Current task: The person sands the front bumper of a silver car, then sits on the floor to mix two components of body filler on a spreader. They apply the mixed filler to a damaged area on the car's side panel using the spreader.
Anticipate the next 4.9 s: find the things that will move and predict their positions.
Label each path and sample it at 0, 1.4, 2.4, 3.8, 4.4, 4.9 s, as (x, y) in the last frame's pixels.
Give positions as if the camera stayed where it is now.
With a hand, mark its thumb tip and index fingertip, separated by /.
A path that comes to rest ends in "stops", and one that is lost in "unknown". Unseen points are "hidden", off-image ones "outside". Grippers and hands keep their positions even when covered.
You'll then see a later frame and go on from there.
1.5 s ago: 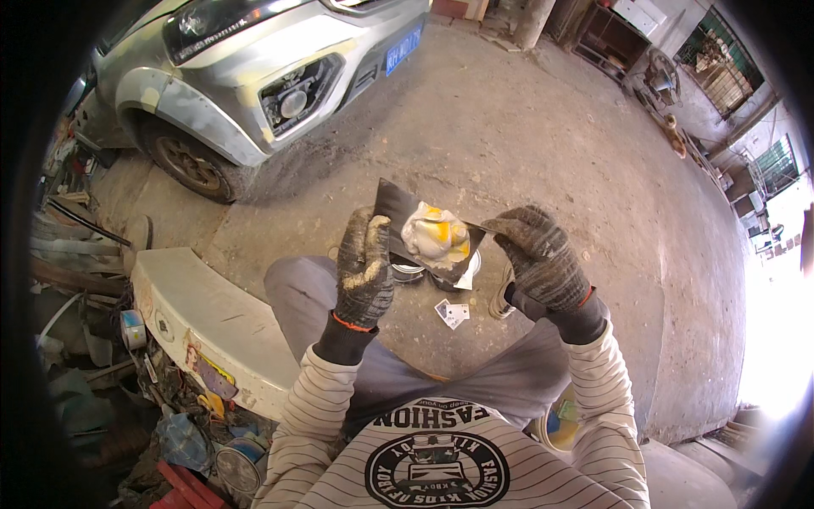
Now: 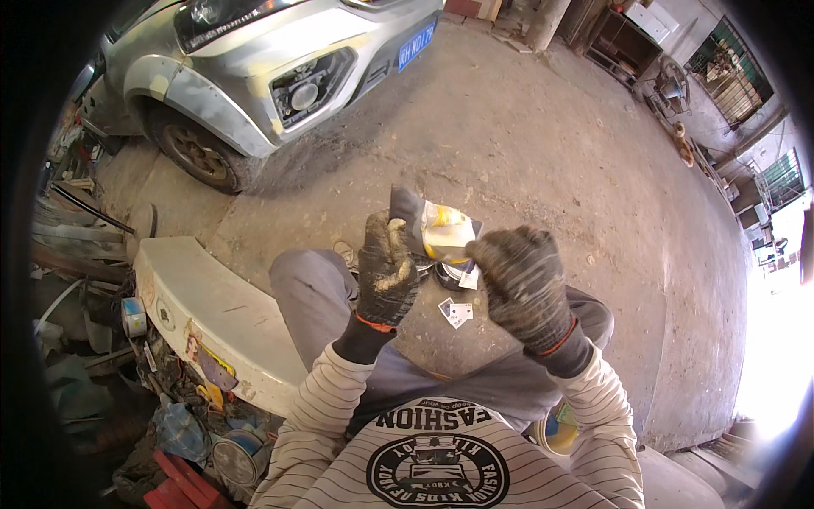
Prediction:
metal filler spreader: (431, 227) (442, 248) (375, 281) (422, 232) (428, 260) (436, 227)
metal filler spreader: (458, 248) (483, 234) (440, 240) (448, 260) (469, 241) (470, 223)
left hand: (401, 245)/(399, 215) (433, 269)/(435, 247) (363, 249)/(400, 240) (402, 262)/(418, 237) (382, 256)/(386, 238) (411, 229)/(413, 215)
right hand: (484, 282)/(471, 244) (504, 228)/(498, 220) (469, 232)/(453, 236) (467, 254)/(465, 250) (484, 271)/(480, 248) (484, 272)/(484, 235)

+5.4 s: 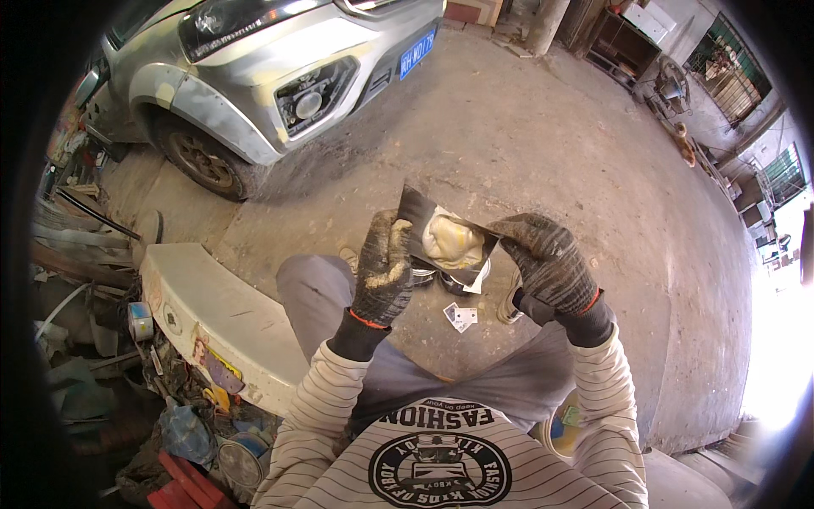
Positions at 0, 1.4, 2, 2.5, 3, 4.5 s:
metal filler spreader: (444, 237) (443, 241) (456, 235) (434, 212) (454, 223) (455, 229)
metal filler spreader: (476, 225) (494, 232) (485, 226) (533, 210) (477, 241) (492, 223)
left hand: (406, 239)/(405, 221) (394, 251)/(400, 223) (422, 247)/(425, 218) (396, 232)/(390, 209) (446, 252)/(449, 220) (415, 230)/(409, 212)
right hand: (508, 242)/(498, 226) (512, 258)/(509, 223) (510, 251)/(508, 218) (539, 222)/(538, 206) (490, 240)/(487, 233) (524, 242)/(511, 222)

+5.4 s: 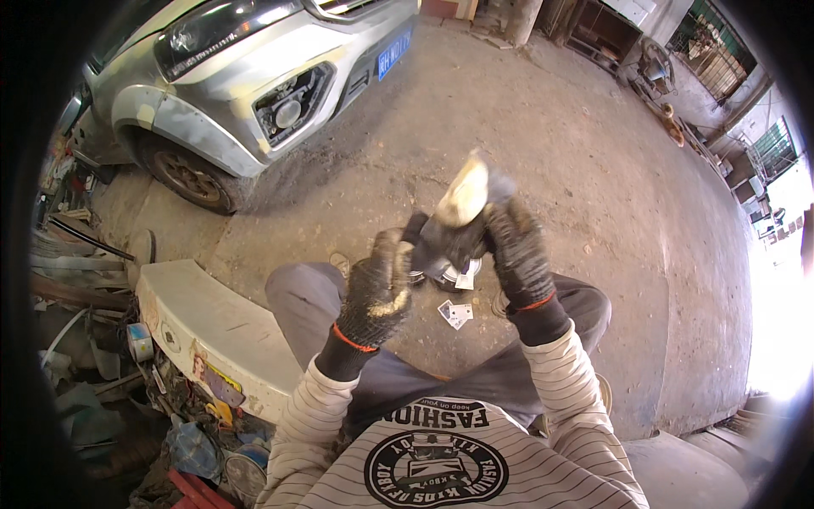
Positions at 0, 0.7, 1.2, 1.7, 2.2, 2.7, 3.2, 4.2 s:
metal filler spreader: (417, 237) (386, 251) (365, 262) (382, 219) (407, 229) (426, 262) (423, 222) (438, 114)
metal filler spreader: (467, 219) (475, 219) (419, 255) (444, 255) (440, 249) (469, 218) (449, 248) (477, 147)
left hand: (404, 255)/(402, 238) (370, 242)/(373, 226) (382, 250)/(391, 239) (346, 241)/(343, 218) (395, 263)/(395, 240) (375, 266)/(380, 246) (397, 239)/(392, 220) (418, 126)/(416, 117)
right hand: (485, 218)/(482, 203) (495, 217)/(486, 214) (450, 243)/(434, 247) (461, 256)/(460, 256) (460, 249)/(464, 244) (483, 234)/(475, 221) (478, 267)/(461, 236) (495, 144)/(491, 150)

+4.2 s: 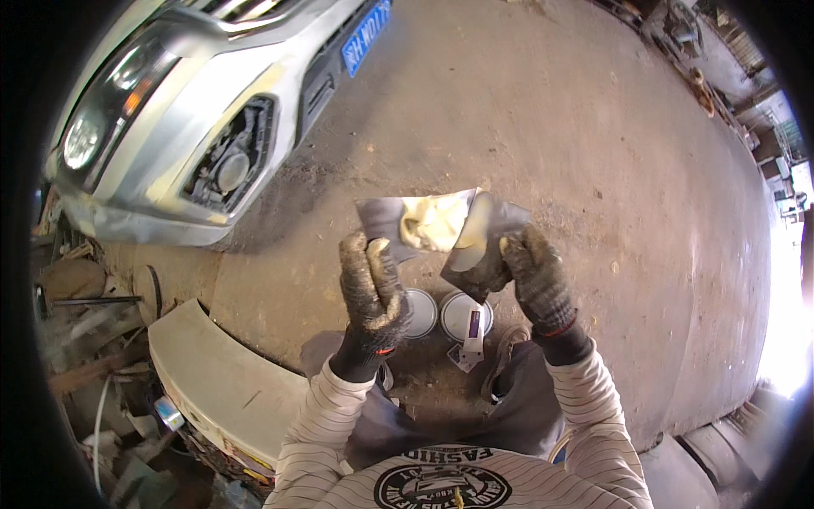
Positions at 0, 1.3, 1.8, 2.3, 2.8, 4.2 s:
metal filler spreader: (415, 224) hidden hidden hidden hidden outside
metal filler spreader: (483, 244) hidden hidden hidden outside hidden

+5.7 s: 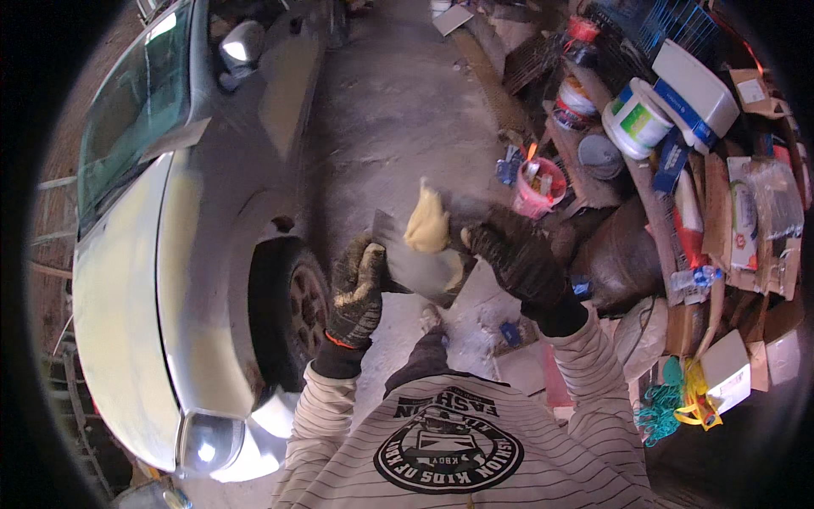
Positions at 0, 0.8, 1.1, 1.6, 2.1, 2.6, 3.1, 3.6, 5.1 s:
metal filler spreader: (421, 261) (423, 93) (439, 68) (427, 35) (406, 23) (383, 26) (378, 23) (373, 33) (358, 46)
metal filler spreader: (454, 221) (448, 76) (468, 50) (451, 59) (419, 13) (392, 6) (396, 12) (380, 17) (378, 27)
left hand: (374, 260)/(376, 243) (405, 102)/(400, 96) (414, 69)/(410, 67) (417, 40)/(415, 36) (399, 27)/(396, 24) (375, 30)/(372, 31) (378, 28)/(370, 26) (370, 38)/(362, 39) (364, 51)/(354, 53)
right hand: (472, 238)/(474, 222) (468, 87)/(454, 72) (487, 52)/(476, 43) (459, 51)/(457, 55) (427, 12)/(425, 12) (405, 4)/(397, 1) (402, 11)/(394, 6) (389, 12)/(382, 11) (389, 24)/(378, 20)

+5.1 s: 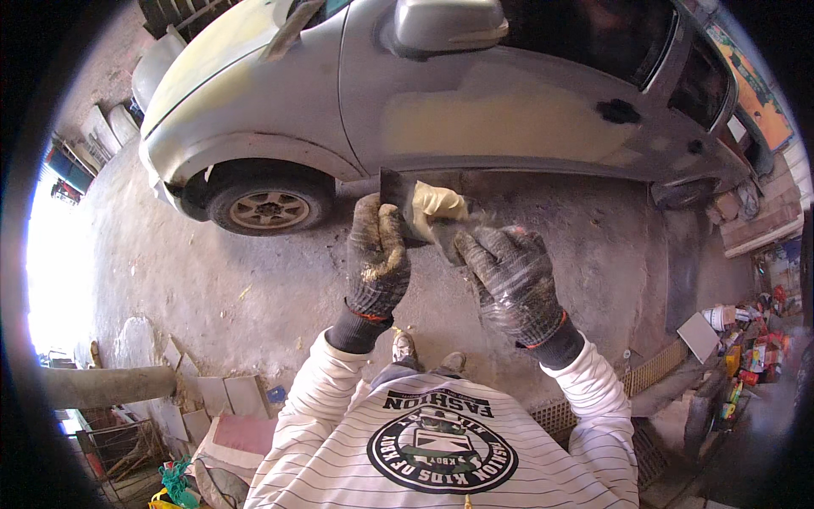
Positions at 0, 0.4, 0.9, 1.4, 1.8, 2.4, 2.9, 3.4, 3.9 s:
metal filler spreader: (420, 207) (451, 227) (428, 215) (446, 237) (421, 251) (417, 217) (451, 232) (410, 202) (435, 225)
metal filler spreader: (458, 237) (479, 227) (532, 224) (470, 258) (522, 199) (451, 243) (481, 210) (517, 228) (465, 246)
left hand: (389, 222)/(388, 205) (415, 226)/(417, 211) (384, 226)/(389, 206) (427, 255)/(431, 235) (388, 263)/(389, 239) (388, 226)/(388, 211) (406, 225)/(404, 206) (371, 220)/(360, 197) (412, 253)/(416, 221)
right hand: (493, 263)/(475, 234) (510, 249)/(499, 225) (545, 238)/(543, 225) (487, 255)/(484, 259) (526, 222)/(528, 202) (485, 276)/(469, 248) (511, 240)/(506, 212) (533, 237)/(526, 230) (482, 241)/(482, 240)

